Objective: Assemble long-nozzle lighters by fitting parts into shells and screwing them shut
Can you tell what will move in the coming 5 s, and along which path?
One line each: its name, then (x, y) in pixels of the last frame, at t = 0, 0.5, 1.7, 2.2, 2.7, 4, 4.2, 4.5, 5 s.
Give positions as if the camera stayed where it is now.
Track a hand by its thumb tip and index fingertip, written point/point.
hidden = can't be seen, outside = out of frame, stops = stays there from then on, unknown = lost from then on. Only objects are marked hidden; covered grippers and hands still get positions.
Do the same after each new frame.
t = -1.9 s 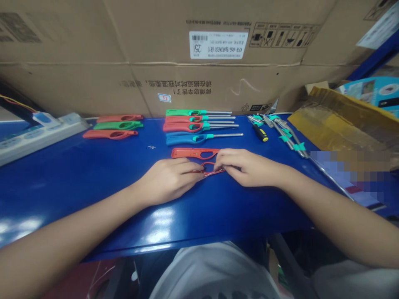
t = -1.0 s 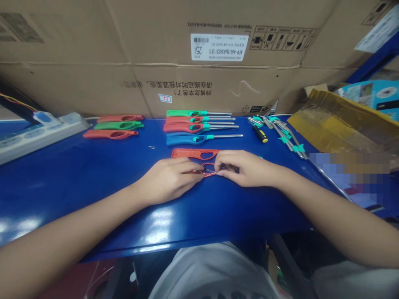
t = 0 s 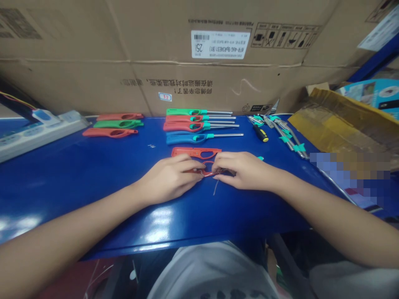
red lighter shell half with wiring: (205, 172) (205, 171) (204, 169) (202, 169) (203, 169) (194, 173) stops
teal plastic trigger: hidden hidden hidden (237, 142) (220, 148) (206, 170) stops
metal nozzle tube with teal tip: hidden (227, 170) (247, 168) (245, 167) (240, 168) hidden hidden hidden hidden
left hand: (198, 180)/(205, 179) (199, 180)/(207, 174) (193, 177)/(204, 174) (194, 177)/(201, 175) (193, 176)/(203, 170) (195, 178)/(203, 170) (197, 179)/(201, 170) (197, 180)/(204, 168) (198, 180)/(207, 168)
right hand: (217, 178)/(215, 177) (224, 156)/(217, 154) (264, 129)/(262, 130) (245, 144)/(245, 146) (226, 152)/(228, 153) (215, 171)/(218, 174) (217, 171)/(216, 174) (216, 172)/(219, 175) (213, 177)/(213, 176)

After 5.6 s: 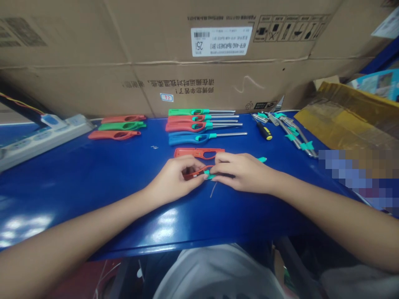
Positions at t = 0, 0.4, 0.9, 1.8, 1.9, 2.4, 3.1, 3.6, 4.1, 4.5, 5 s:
red lighter shell half with wiring: (196, 174) (196, 174) (198, 174) (199, 176) (199, 176) (203, 174) (205, 171) (207, 171) (201, 173) (201, 172) (207, 171)
small translucent gas tank: hidden hidden hidden hidden hidden hidden hidden (263, 111) (202, 157) (196, 161) (202, 170)
metal nozzle tube with teal tip: hidden hidden hidden hidden hidden (244, 161) (246, 160) (248, 163) (242, 166) (237, 167) (236, 168)
left hand: (208, 176)/(207, 173) (208, 176)/(207, 173) (206, 173)/(208, 169) (203, 172)/(207, 166) (203, 172)/(207, 166) (200, 172)/(211, 163) (198, 178)/(209, 177) (200, 178)/(213, 176) (204, 165)/(210, 160) (201, 155)/(198, 168) (206, 169)/(203, 178)
right hand: (214, 178)/(212, 176) (215, 178)/(213, 175) (220, 171)/(215, 173) (221, 171)/(216, 173) (221, 171)/(215, 173) (249, 130)/(240, 127) (272, 126)/(274, 122) (266, 116)/(264, 118) (211, 167)/(210, 166) (239, 165)/(234, 165) (239, 165)/(241, 171)

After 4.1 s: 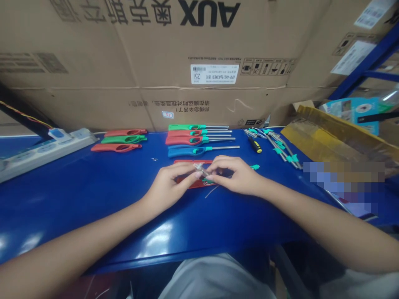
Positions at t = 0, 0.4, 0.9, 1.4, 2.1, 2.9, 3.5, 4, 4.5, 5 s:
red lighter shell half with wiring: (198, 184) (198, 182) (203, 182) (202, 184) (201, 186) (206, 187) stops
small translucent gas tank: (199, 169) (193, 173) (199, 181) (200, 181) (198, 179) (201, 178) (202, 182) (202, 183) stops
left hand: (201, 176)/(206, 171) (198, 167)/(195, 179) (203, 180)/(200, 188) (204, 182)/(200, 188) (202, 178)/(204, 180) (206, 177)/(206, 178) (205, 183)/(206, 182) (205, 183)/(206, 183) (205, 185)/(208, 185) (204, 187)/(208, 186)
right hand: (208, 178)/(207, 177) (232, 176)/(228, 176) (233, 176)/(235, 182) (228, 181)/(234, 185) (215, 187)/(216, 187) (211, 181)/(213, 181) (210, 185)/(212, 185) stops

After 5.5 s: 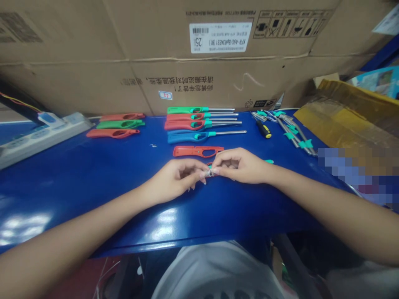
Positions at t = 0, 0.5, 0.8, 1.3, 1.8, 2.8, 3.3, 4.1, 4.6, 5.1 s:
left hand: (209, 174)/(211, 174) (209, 172)/(211, 171) (209, 172)/(211, 171) (210, 171)/(211, 173) (210, 171)/(210, 168) (207, 170)/(211, 168) (208, 171)/(211, 169) (207, 171)/(211, 169) (202, 172)/(202, 171) (200, 175)/(203, 175)
right hand: (213, 173)/(214, 175) (211, 169)/(213, 171) (211, 169)/(213, 171) (211, 170)/(214, 172) (211, 167)/(212, 170) (210, 167)/(213, 169) (210, 168)/(214, 170) (210, 169)/(213, 170) (211, 166)/(212, 166) (211, 166)/(212, 165)

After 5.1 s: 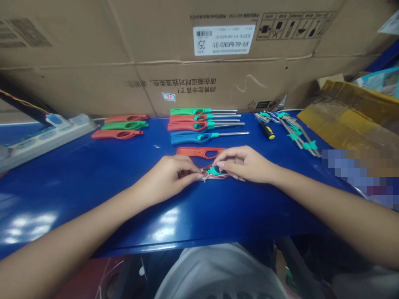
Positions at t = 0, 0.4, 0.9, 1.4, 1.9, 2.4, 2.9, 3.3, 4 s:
left hand: (204, 176)/(206, 176) (201, 175)/(201, 175) (199, 179)/(200, 177) (198, 179)/(199, 179) (198, 179)/(199, 178) (199, 181)/(200, 180) (200, 182)/(199, 178) (204, 186)/(213, 180) (204, 185)/(215, 180)
right hand: (214, 167)/(215, 167) (215, 167)/(214, 167) (218, 164)/(214, 165) (218, 185)/(203, 175) (218, 189)/(202, 177) (217, 191)/(204, 180) (225, 171)/(220, 170) (228, 175)/(225, 178) (227, 175)/(222, 179)

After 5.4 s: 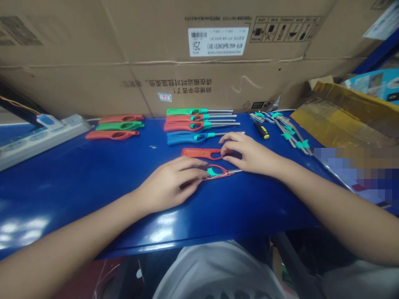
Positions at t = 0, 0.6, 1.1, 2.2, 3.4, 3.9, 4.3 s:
red lighter shell half with wiring: (206, 174) (201, 177) (201, 179) (201, 179) (202, 173) (202, 169) (201, 162)
red lighter shell cover half: (204, 154) (204, 160) (201, 172) (202, 173) (202, 169) stops
left hand: (198, 181)/(209, 177) (192, 169)/(199, 159) (191, 182)/(196, 175) (193, 183)/(197, 175) (192, 178)/(195, 171) (196, 174)/(195, 171) (198, 177)/(199, 162)
right hand: (225, 157)/(223, 157) (220, 158)/(216, 151) (217, 174)/(209, 165) (217, 178)/(212, 169) (217, 176)/(214, 169) (218, 172)/(221, 167) (220, 162)/(230, 165)

